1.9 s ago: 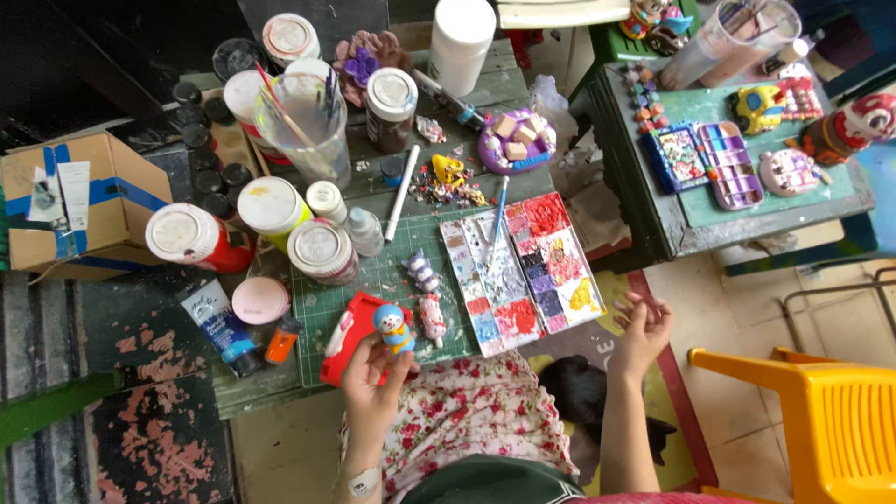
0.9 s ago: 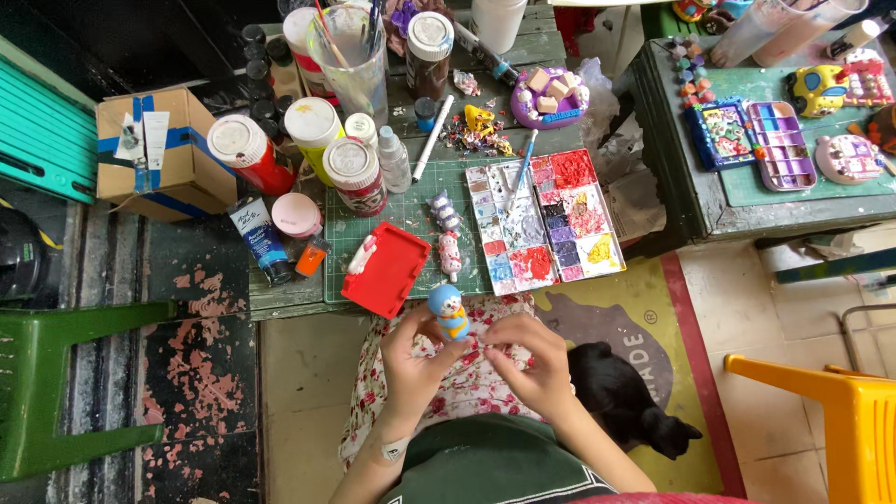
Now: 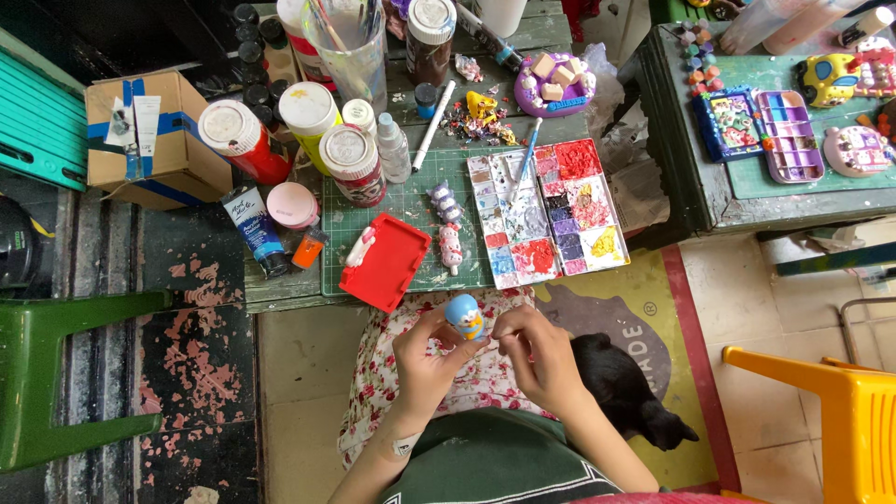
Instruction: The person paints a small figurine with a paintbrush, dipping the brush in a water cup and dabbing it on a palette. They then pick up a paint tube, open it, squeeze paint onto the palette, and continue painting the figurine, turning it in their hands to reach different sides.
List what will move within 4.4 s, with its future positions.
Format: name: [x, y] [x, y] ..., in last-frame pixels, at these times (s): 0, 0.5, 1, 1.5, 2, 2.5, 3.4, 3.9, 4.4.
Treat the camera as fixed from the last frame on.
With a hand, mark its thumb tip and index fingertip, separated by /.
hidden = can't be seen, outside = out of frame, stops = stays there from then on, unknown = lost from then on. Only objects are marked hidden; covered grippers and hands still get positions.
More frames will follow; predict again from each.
small blue and yellow figurine: [466, 318] [450, 309] [450, 311] [448, 303] [433, 303] [349, 245] [237, 263] [252, 266] [258, 264]
left hand: [482, 340]/[460, 310] [473, 338]/[455, 305] [475, 336]/[451, 313] [459, 333]/[450, 298] [437, 329]/[433, 290] [362, 273]/[346, 245] [263, 278]/[242, 263] [275, 280]/[255, 265] [280, 278]/[258, 262]
right hand: [504, 333]/[505, 328] [493, 337]/[491, 332] [482, 345]/[504, 334] [508, 331]/[514, 325] [560, 296]/[547, 287] [640, 213]/[643, 227] [385, 26]/[382, 5] [382, 14]/[380, 6] outside

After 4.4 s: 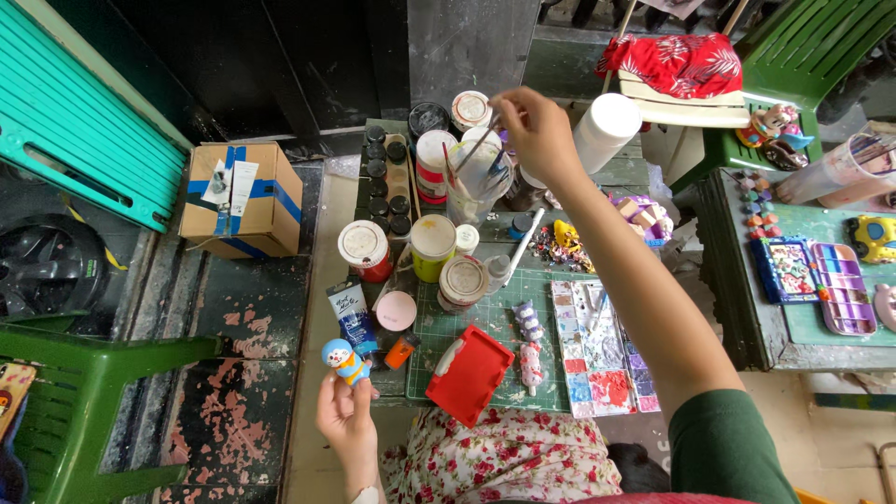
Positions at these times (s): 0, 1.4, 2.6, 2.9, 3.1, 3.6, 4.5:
small blue and yellow figurine: [346, 363] [470, 412] [462, 419] [459, 418] [460, 418] [456, 415] [447, 420]
thin grey paintbrush: [476, 146] [747, 450] [705, 440] [708, 446] [706, 444] [710, 446] [718, 423]
left hand: [365, 379]/[345, 360] [475, 444]/[465, 412] [471, 447]/[460, 416] [468, 448]/[455, 414] [469, 447]/[456, 413] [466, 443]/[453, 411] [457, 451]/[444, 420]
right hand: [502, 106]/[496, 105] [740, 441]/[729, 428] [685, 421]/[688, 414] [687, 424]/[690, 418] [686, 423]/[687, 417] [693, 423]/[694, 413] [699, 404]/[692, 403]

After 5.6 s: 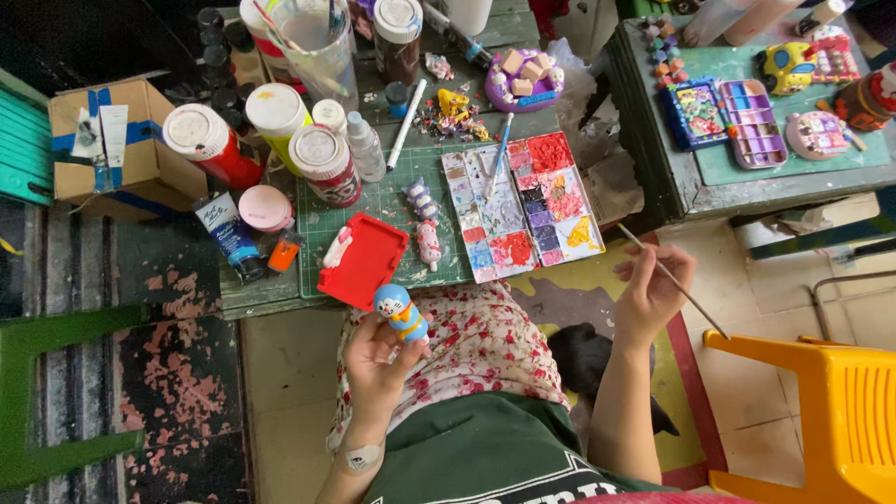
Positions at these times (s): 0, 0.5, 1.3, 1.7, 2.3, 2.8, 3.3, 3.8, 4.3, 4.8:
small blue and yellow figurine: [400, 314] [400, 314] [408, 308] [423, 310] [449, 329] [453, 333] stops
thin grey paintbrush: [672, 279] [629, 264] [630, 272] [622, 299] [558, 338] [556, 333] [555, 330] [552, 327] stops
left hand: [423, 342]/[407, 311] [420, 342]/[400, 310] [427, 337]/[409, 308] [437, 340]/[428, 312] [461, 359]/[451, 329] [465, 364]/[460, 339] [469, 367]/[462, 336] [470, 367]/[464, 337] stops
right hand: [648, 251]/[654, 252] [601, 249]/[604, 249] [607, 259]/[608, 256] [574, 280]/[578, 277] [504, 342]/[507, 335] [502, 341]/[514, 333] [501, 342]/[513, 335] [503, 339]/[513, 333] stops

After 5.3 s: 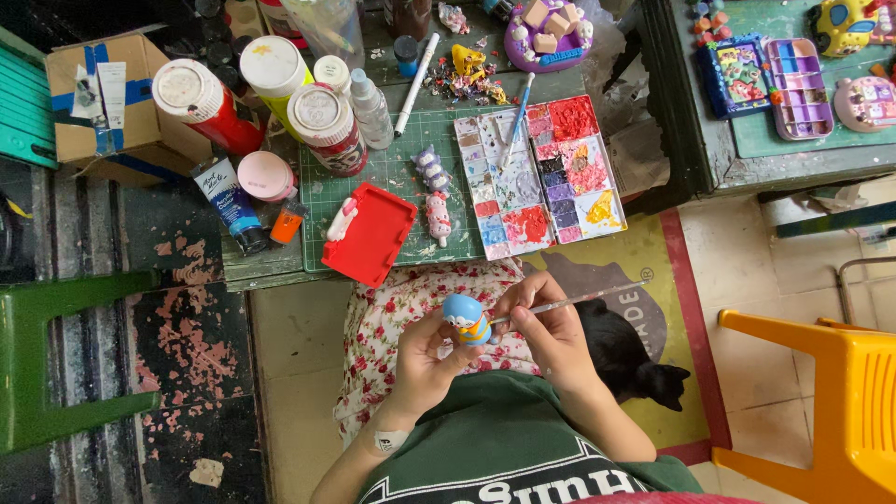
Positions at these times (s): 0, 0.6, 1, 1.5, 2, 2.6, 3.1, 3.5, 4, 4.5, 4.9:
thin grey paintbrush: [566, 302] [566, 301] [568, 297] [569, 309] [568, 324] [567, 319] [568, 316] [571, 313] [574, 309] [578, 303] [570, 310]
left hand: [480, 349]/[475, 323] [480, 348]/[475, 323] [479, 347]/[473, 321] [482, 347]/[466, 313] stops
right hand: [518, 310]/[524, 307] [523, 306]/[526, 303] [523, 302]/[528, 299] [523, 313]/[532, 306] [507, 332]/[522, 327] [504, 330]/[517, 323] [507, 329]/[518, 321] [510, 325]/[523, 319] [513, 321]/[525, 315] [526, 311]/[538, 307] [512, 322]/[525, 316]

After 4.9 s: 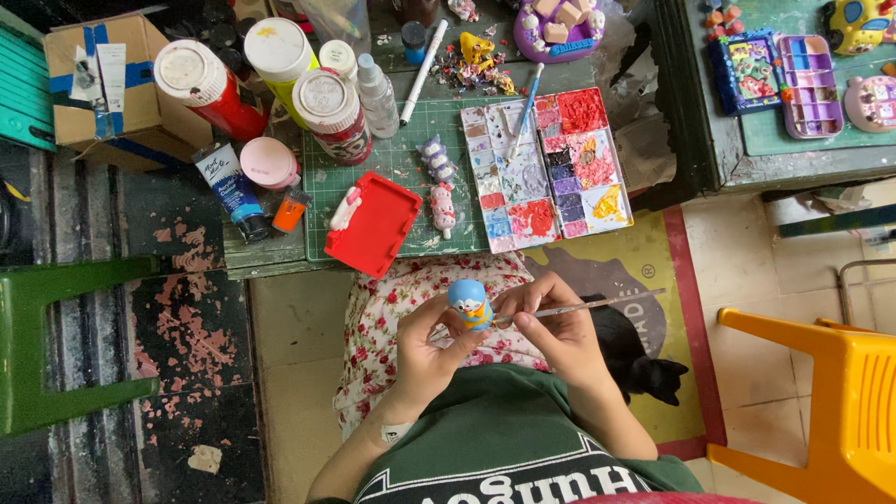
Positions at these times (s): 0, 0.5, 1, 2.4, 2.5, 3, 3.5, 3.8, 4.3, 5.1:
small blue and yellow figurine: [470, 305] [471, 307] [473, 308] [463, 300] [464, 301] [466, 305] [465, 301] [447, 282] [445, 274] [457, 299]
thin grey paintbrush: [577, 307] [577, 303] [581, 300] [580, 312] [573, 316] [563, 315] [561, 310] [583, 290] [580, 291] [549, 298]
left hand: [487, 331]/[471, 303] [488, 333]/[476, 299] [490, 335]/[477, 301] [485, 329]/[461, 300] [486, 327]/[461, 302] [487, 327]/[460, 306] [485, 323]/[458, 304] [462, 310]/[440, 286] [453, 306]/[446, 276] [443, 331]/[474, 299]
right hand: [518, 317]/[531, 311] [520, 310]/[533, 306] [524, 304]/[535, 302] [519, 317]/[532, 313] [514, 322]/[527, 318] [509, 324]/[522, 318] [506, 319]/[519, 313] [524, 289]/[534, 285] [525, 292]/[533, 286] [511, 310]/[516, 304]

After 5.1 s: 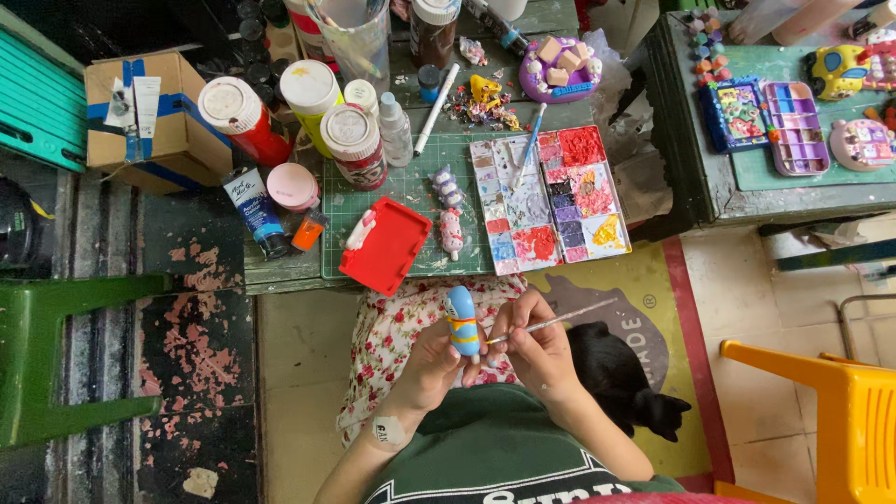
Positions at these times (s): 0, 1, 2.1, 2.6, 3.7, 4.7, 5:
left hand: [450, 351]/[480, 321] [452, 357]/[483, 334] stops

